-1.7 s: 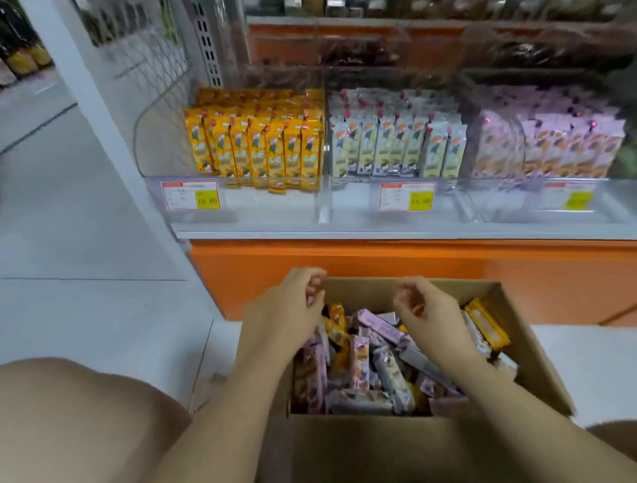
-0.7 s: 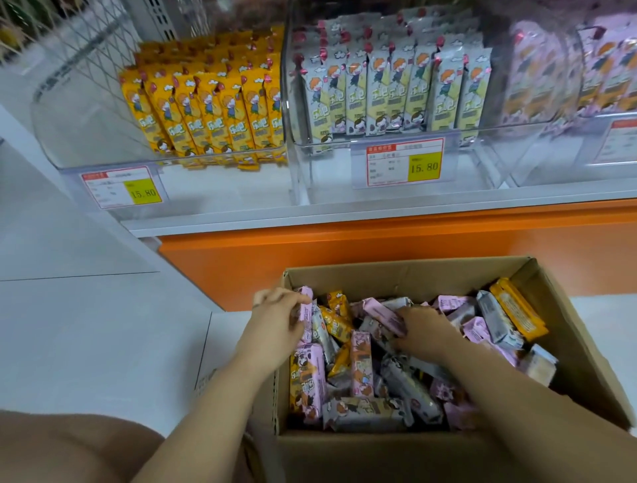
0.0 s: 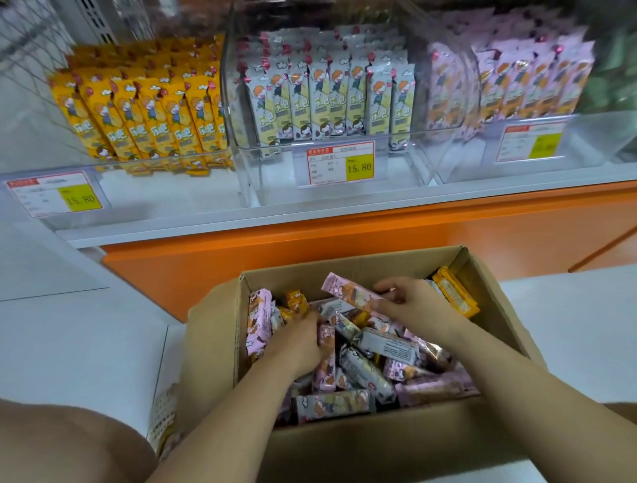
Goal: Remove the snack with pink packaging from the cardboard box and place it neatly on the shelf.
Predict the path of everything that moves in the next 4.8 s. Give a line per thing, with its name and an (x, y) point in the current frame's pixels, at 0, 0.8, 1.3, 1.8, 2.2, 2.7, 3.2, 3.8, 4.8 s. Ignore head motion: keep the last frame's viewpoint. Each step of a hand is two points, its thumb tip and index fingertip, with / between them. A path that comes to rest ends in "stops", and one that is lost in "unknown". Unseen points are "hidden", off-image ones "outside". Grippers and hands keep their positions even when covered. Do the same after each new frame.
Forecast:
pink snack pack: (353, 293) (369, 258) (347, 251) (230, 253) (201, 280) (219, 276) (329, 18) outside (479, 83)
pink snack pack: (325, 357) (353, 284) (327, 277) (218, 284) (193, 308) (209, 305) (346, 98) (560, 64) (495, 90)
pink snack pack: (274, 381) (274, 381) (274, 381) (274, 381) (276, 393) (318, 311) (417, 165) outside (526, 76)
left hand: (334, 341)/(322, 314) (341, 278)/(343, 242) (311, 271)/(315, 235) (201, 263)/(203, 233) (181, 285)/(181, 257) (201, 284)/(198, 250) (291, 86)/(253, 41) (529, 66)/outside (486, 78)/(477, 41)
right hand: (369, 298)/(372, 280) (401, 275)/(394, 257) (362, 278)/(366, 250) (289, 295)/(303, 244) (260, 358)/(269, 324) (318, 301)/(324, 294) (382, 186)/(423, 126) (585, 53)/(599, 54) (497, 87)/(521, 75)

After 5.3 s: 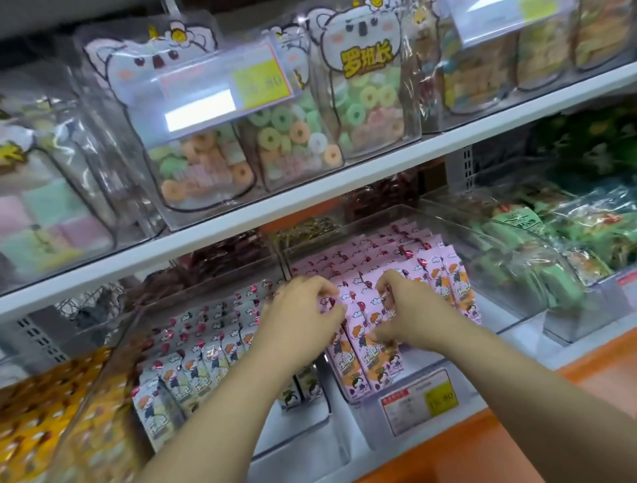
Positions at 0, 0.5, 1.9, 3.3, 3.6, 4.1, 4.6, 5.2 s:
pink snack pack: (343, 359) (338, 372) hidden hidden hidden hidden hidden hidden
left hand: (346, 298)/(344, 290) (317, 357)/(334, 347) outside outside outside outside outside outside
right hand: (363, 335)/(376, 293) (365, 353)/(360, 333) outside outside outside outside outside outside

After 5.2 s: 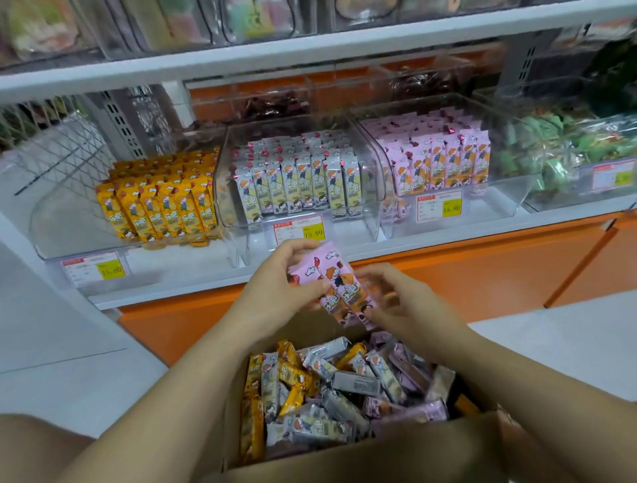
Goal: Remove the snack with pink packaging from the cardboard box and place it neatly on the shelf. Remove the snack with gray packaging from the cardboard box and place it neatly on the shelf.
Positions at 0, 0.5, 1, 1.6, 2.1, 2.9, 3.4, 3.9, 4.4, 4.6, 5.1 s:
pink snack pack: (322, 291) (321, 351) (308, 320) (368, 198) (458, 133) (434, 180) (449, 165) hidden hidden hidden hidden
pink snack pack: (345, 282) (340, 347) (328, 316) (396, 191) (483, 126) (451, 177) (466, 160) hidden hidden hidden hidden
pink snack pack: (410, 416) (404, 422) (389, 330) (500, 163) (494, 119) (467, 176) (483, 158) hidden hidden hidden hidden
gray snack pack: (323, 368) (323, 368) (323, 368) (323, 368) (323, 368) (323, 368) (323, 368) (323, 368) (321, 367) (324, 375) (314, 355)
gray snack pack: (356, 383) (356, 383) (356, 383) (356, 383) (356, 383) (356, 383) (356, 383) (356, 383) (353, 382) (350, 377) (325, 359)
gray snack pack: (386, 376) (386, 376) (386, 376) (386, 376) (386, 376) (386, 376) (386, 376) (386, 376) (380, 379) (378, 380) (373, 383)
left hand: (329, 281)/(325, 247) (335, 338)/(333, 316) (322, 309)/(321, 285) (389, 182)/(384, 158) (477, 118)/(480, 93) (446, 165)/(450, 138) (452, 146)/(458, 133) (308, 287)/(319, 279) (314, 367)/(318, 353) (337, 382)/(336, 358) (312, 347)/(305, 342)
right hand: (363, 307)/(350, 275) (421, 418)/(431, 405) (393, 328)/(386, 314) (502, 170)/(551, 148) (488, 138)/(483, 110) (467, 166)/(477, 164) (478, 153)/(478, 132) (392, 302)/(388, 282) (363, 385)/(362, 359) (358, 388)/(358, 375) (360, 359)/(362, 335)

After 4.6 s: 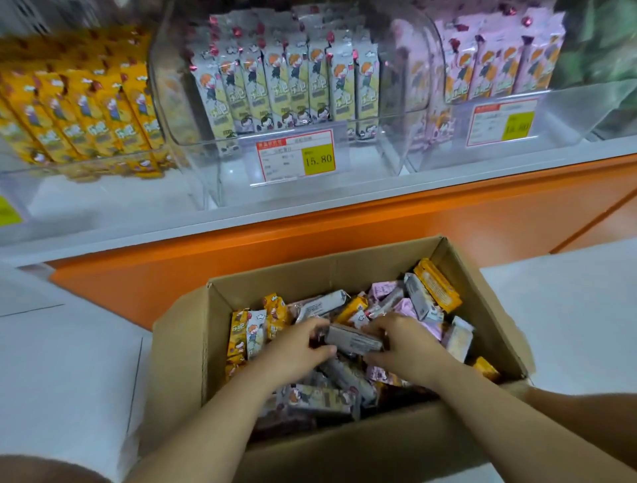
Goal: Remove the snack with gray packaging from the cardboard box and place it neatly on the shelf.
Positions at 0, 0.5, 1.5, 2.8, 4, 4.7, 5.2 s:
gray snack pack: (320, 336) (310, 315) (327, 289) (275, 95) (290, 91) stops
gray snack pack: (353, 340) (324, 321) (362, 290) (297, 91) (315, 88) stops
gray snack pack: (385, 342) (375, 340) (389, 305) (320, 102) (340, 84) stops
gray snack pack: (256, 332) (256, 332) (256, 332) hidden (256, 369) (272, 340) (280, 304)
gray snack pack: hidden hidden hidden hidden (327, 339) (324, 318) (307, 279)
left hand: (337, 344)/(334, 315) (308, 307)/(298, 299) (344, 289)/(338, 250) (281, 83)/(267, 41) (271, 319)/(270, 292) (280, 333)/(271, 315) (287, 298)/(278, 267)
right hand: (362, 351)/(360, 335) (363, 317)/(365, 288) (334, 278)/(357, 257) (282, 71)/(290, 16) (336, 326)/(333, 301) (323, 300)/(338, 285) (330, 272)/(337, 267)

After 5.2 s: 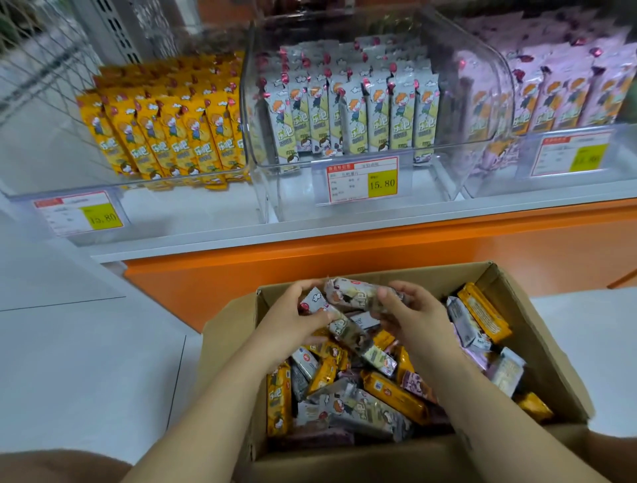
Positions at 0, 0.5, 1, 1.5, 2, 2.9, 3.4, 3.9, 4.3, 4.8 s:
gray snack pack: (328, 317) (303, 315) (302, 326) (300, 269) (257, 33) (278, 77) (262, 67) (265, 65) (315, 111) (310, 130)
gray snack pack: (356, 295) (325, 310) (323, 320) (337, 265) (300, 25) (309, 68) (290, 57) (291, 48) (338, 103) (333, 124)
gray snack pack: (374, 354) (374, 354) (364, 333) (390, 271) (457, 5) (379, 89) (330, 159) (357, 98) (400, 71) (392, 100)
left hand: (336, 312)/(327, 281) (316, 307)/(315, 292) (319, 308)/(313, 294) (330, 256)/(315, 216) (289, 34)/outside (304, 63)/(293, 34) (291, 50)/(271, 18) (290, 40)/(273, 11) (345, 92)/(333, 64) (329, 108)/(336, 75)
right hand: (379, 290)/(385, 285) (364, 317)/(365, 305) (359, 341)/(358, 309) (367, 269)/(371, 241) (418, 44)/outside (372, 115)/(373, 87) (324, 173)/(344, 161) (360, 115)/(352, 44) (393, 97)/(401, 12) (384, 121)/(397, 56)

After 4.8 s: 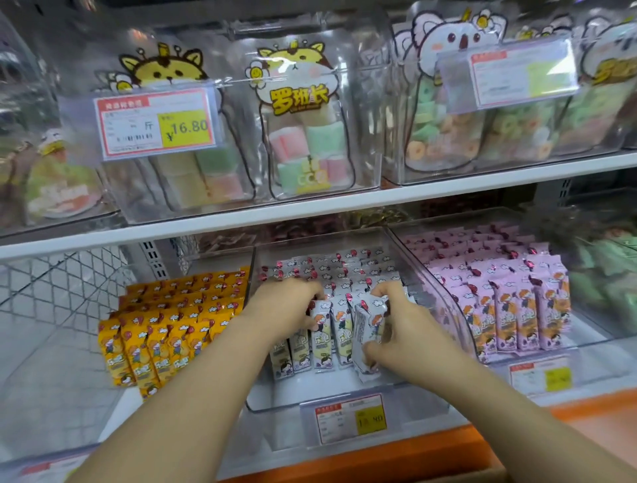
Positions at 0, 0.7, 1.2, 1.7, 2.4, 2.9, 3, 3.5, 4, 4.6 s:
gray snack pack: (321, 335) (311, 336) (311, 340) (312, 335) (322, 351) hidden hidden hidden hidden hidden
gray snack pack: (368, 336) (338, 320) (333, 324) (329, 331) (342, 349) hidden hidden hidden hidden hidden
left hand: (317, 322)/(322, 290) (303, 313)/(305, 303) (291, 316)/(300, 306) (305, 321)/(305, 292) (308, 382)/(317, 362) outside outside outside outside outside
right hand: (365, 346)/(368, 294) (336, 327)/(342, 288) (332, 322)/(330, 281) (322, 328)/(328, 291) (373, 429)/(366, 415) outside outside outside outside outside

